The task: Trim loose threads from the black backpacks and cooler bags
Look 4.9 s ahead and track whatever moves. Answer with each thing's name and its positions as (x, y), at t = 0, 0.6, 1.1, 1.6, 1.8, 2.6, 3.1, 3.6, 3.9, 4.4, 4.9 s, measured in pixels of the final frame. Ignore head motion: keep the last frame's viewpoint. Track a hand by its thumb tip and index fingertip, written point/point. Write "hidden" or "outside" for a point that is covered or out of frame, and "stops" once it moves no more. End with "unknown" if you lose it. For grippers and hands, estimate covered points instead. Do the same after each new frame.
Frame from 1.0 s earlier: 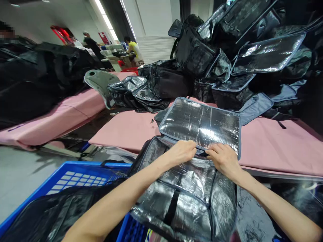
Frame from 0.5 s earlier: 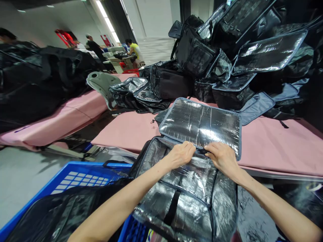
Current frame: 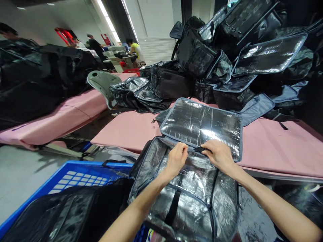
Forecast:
left hand: (185, 149)/(188, 150) (175, 145)/(177, 152) (174, 144)/(175, 143) (175, 145)/(177, 145) (176, 145)/(177, 146) (169, 150)/(169, 158) (180, 146)/(182, 148) (183, 148)/(183, 151) (181, 148)/(183, 152) (176, 144)/(177, 148) (175, 142)/(176, 145)
right hand: (204, 150)/(202, 148) (203, 150)/(201, 149) (193, 146)/(193, 146) (194, 146)/(193, 146) (193, 145)/(192, 144) (192, 143)/(191, 142) (196, 145)/(195, 144) (196, 144)/(195, 142) (195, 148)/(194, 146) (193, 145)/(192, 145) (189, 144)/(188, 143)

